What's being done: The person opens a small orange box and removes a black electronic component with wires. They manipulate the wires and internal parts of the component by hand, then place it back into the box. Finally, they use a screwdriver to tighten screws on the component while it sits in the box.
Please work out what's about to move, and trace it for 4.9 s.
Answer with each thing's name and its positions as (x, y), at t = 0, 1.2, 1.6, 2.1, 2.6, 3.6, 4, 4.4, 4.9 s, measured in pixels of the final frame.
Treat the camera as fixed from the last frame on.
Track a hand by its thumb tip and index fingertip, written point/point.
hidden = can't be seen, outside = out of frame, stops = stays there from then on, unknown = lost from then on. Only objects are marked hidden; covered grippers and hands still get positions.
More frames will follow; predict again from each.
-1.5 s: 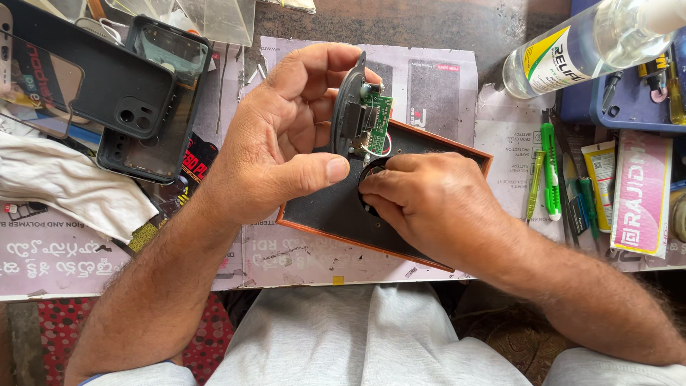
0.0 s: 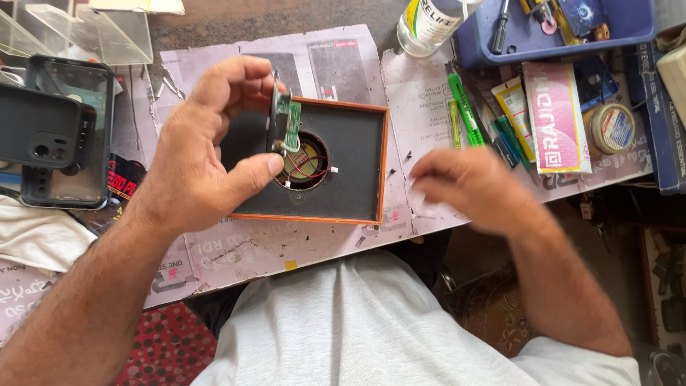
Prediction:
round black panel with circuit board: (282, 120) (252, 130) (257, 133) (260, 130) (275, 120) (249, 103) (252, 98) (252, 96) (234, 90)
red and black wires with white connectors: (317, 172) (317, 172) (317, 172) (317, 172) (317, 172) (317, 172) (317, 172) (300, 168) (276, 162)
left hand: (277, 161)/(262, 72) (238, 169)/(254, 62) (233, 179)/(257, 64) (245, 182)/(240, 59) (263, 166)/(241, 71) (263, 143)/(235, 61) (263, 128)/(226, 46) (259, 127)/(222, 49) (243, 120)/(213, 37)
right hand: (417, 186)/(412, 170) (313, 181)/(306, 104) (292, 187)/(285, 87) (286, 185)/(291, 77) (298, 166)/(305, 89) (327, 164)/(327, 122) (329, 188)/(320, 159) (326, 176)/(319, 160) (299, 166)/(288, 149)

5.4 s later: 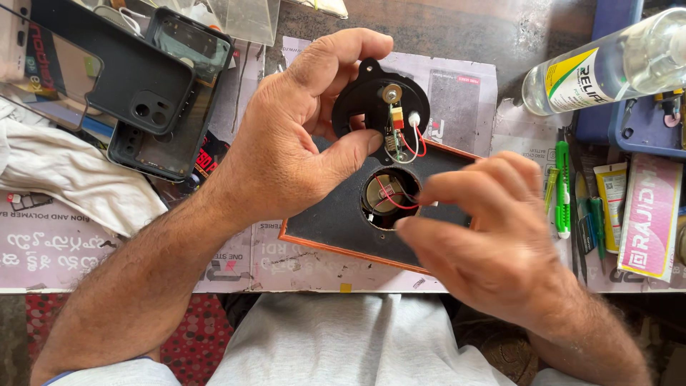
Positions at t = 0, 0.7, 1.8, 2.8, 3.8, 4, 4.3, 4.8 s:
round black panel with circuit board: (382, 109) (375, 108) (380, 114) (439, 213) (389, 141) (393, 158) (392, 151) (393, 148)
red and black wires with white connectors: (401, 203) hidden (417, 206) (469, 165) (428, 195) (426, 191) (427, 188) (427, 182)
left hand: (369, 143)/(380, 47) (364, 135)/(370, 43) (370, 145)/(383, 50) (426, 219)/(479, 182) (390, 135)/(408, 76) (392, 157)/(412, 101) (391, 156)/(408, 96) (387, 156)/(406, 95)
right hand: (409, 229)/(406, 222) (384, 226)/(372, 219) (452, 218)/(456, 210) (478, 172)/(482, 163) (448, 184)/(448, 172) (440, 187)/(444, 175) (433, 189)/(449, 175) (437, 186)/(454, 178)

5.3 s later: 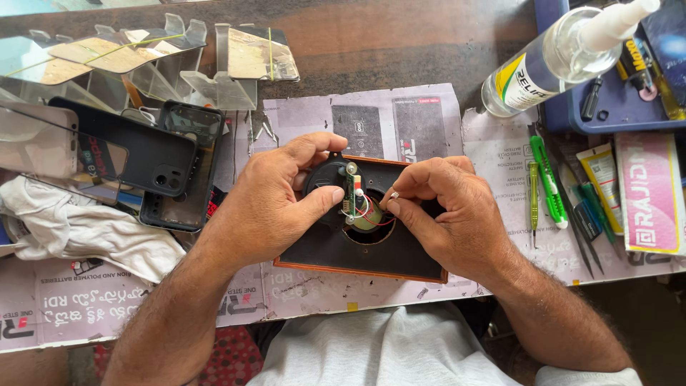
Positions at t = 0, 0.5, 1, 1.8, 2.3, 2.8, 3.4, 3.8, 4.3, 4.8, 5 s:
round black panel with circuit board: (339, 189) (343, 189) (350, 185) (363, 188) (362, 193) (358, 193) (358, 194) (359, 194) (354, 199) stops
left hand: (337, 195)/(344, 145) (336, 193)/(344, 142) (342, 192)/(352, 151) (355, 200)/(369, 161) (367, 206)/(367, 163) (361, 199)/(359, 162) (363, 202)/(361, 166) (365, 209)/(365, 168) (365, 211)/(364, 172) stops
right hand: (391, 206)/(400, 194) (388, 213)/(392, 207) (392, 215)/(389, 205) (389, 212)/(396, 204) (387, 212)/(399, 199) (384, 213)/(396, 198) (380, 217)/(396, 201) (382, 214)/(395, 198) (385, 212)/(404, 183) stops

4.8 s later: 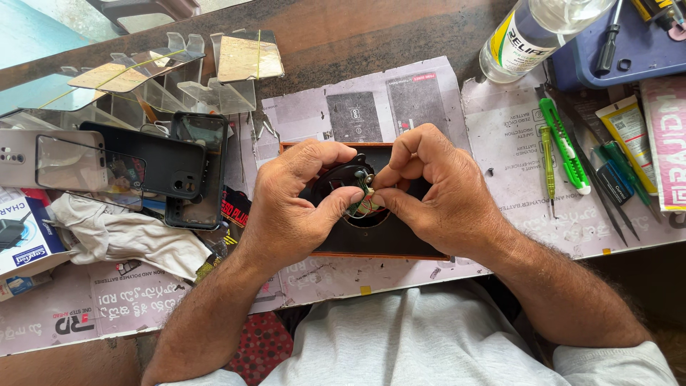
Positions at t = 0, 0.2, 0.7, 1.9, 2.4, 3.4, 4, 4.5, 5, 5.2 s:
round black panel with circuit board: (345, 184) (345, 184) (342, 186) (331, 179) (337, 180) (369, 205) (345, 233) (350, 246) (359, 249) (358, 246)
red and black wires with white connectors: (371, 198) (371, 198) (380, 203) (379, 200) (377, 201) hidden (375, 212) hidden hidden hidden
left hand: (360, 196)/(351, 158) (361, 195)/(354, 160) (354, 192)/(348, 155) (341, 184)/(334, 146) (349, 184)/(338, 148) (371, 220)/(366, 205) (366, 232)/(344, 209) (362, 235)/(334, 224) (373, 244)/(341, 227) (371, 240)/(343, 221)
right hand: (379, 194)/(400, 167) (380, 193)/(400, 166) (413, 199)/(417, 187) (398, 213)/(394, 196) (390, 225)/(397, 209) (388, 191)/(395, 182) (359, 194)/(376, 187) (353, 206)/(380, 207) (359, 194)/(349, 201) (353, 194)/(333, 197)

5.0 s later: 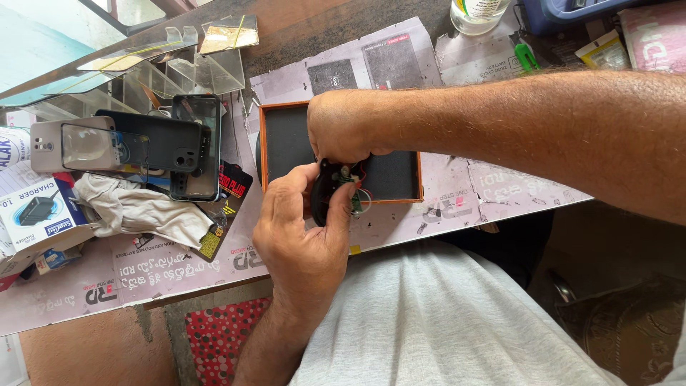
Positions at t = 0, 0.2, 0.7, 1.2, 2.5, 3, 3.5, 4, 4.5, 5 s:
round black panel with circuit board: (336, 188) (335, 187) (314, 190) (296, 164) (308, 146) (311, 144) (312, 145) (309, 146) stops
red and black wires with white connectors: hidden hidden (334, 163) (340, 165) (334, 139) (337, 140) (337, 140) (335, 139) (338, 144) (338, 146)
left hand: (350, 185)/(316, 166) (348, 182)/(319, 162) (324, 183)/(300, 158) (305, 153)/(294, 125) (326, 157)/(312, 125) (326, 159)/(311, 124) (325, 158)/(311, 125) (323, 158)/(307, 124) stops
right hand: (347, 158)/(339, 166) (338, 155)/(321, 161) (334, 148)/(320, 148) (368, 162)/(346, 144) (343, 148)/(341, 133) (343, 150)/(347, 132) (341, 149)/(347, 127) (344, 143)/(342, 130) (348, 141)/(345, 134) (347, 149)/(346, 135)

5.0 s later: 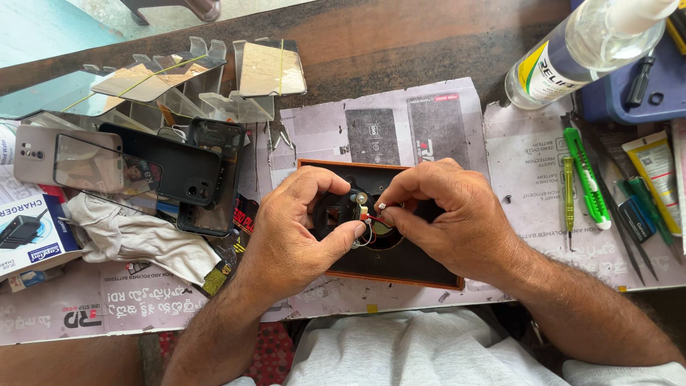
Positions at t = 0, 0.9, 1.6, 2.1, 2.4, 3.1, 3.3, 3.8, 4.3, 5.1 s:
round black panel with circuit board: (343, 214) (352, 210) (350, 210) (359, 217) (357, 215) (360, 214) stops
red and black wires with white connectors: (379, 213) (382, 215) (385, 218) (382, 222) (382, 219) (386, 216) (389, 220) stops
left hand: (360, 227)/(346, 191) (363, 228)/(351, 187) (356, 227)/(353, 184) (370, 229)/(362, 193) (372, 229)/(365, 191) (375, 232)/(367, 195) (374, 234)/(367, 196) (377, 239)/(369, 200) (382, 241)/(376, 205) (377, 240)/(370, 208)
right hand: (388, 218)/(391, 205) (391, 219)/(400, 214) (394, 224)/(398, 216) (391, 219)/(392, 215) (391, 220)/(391, 216) (394, 220)/(400, 189) (398, 224)/(403, 191) (396, 229)/(405, 193) (398, 228)/(407, 196) (399, 227)/(413, 201)

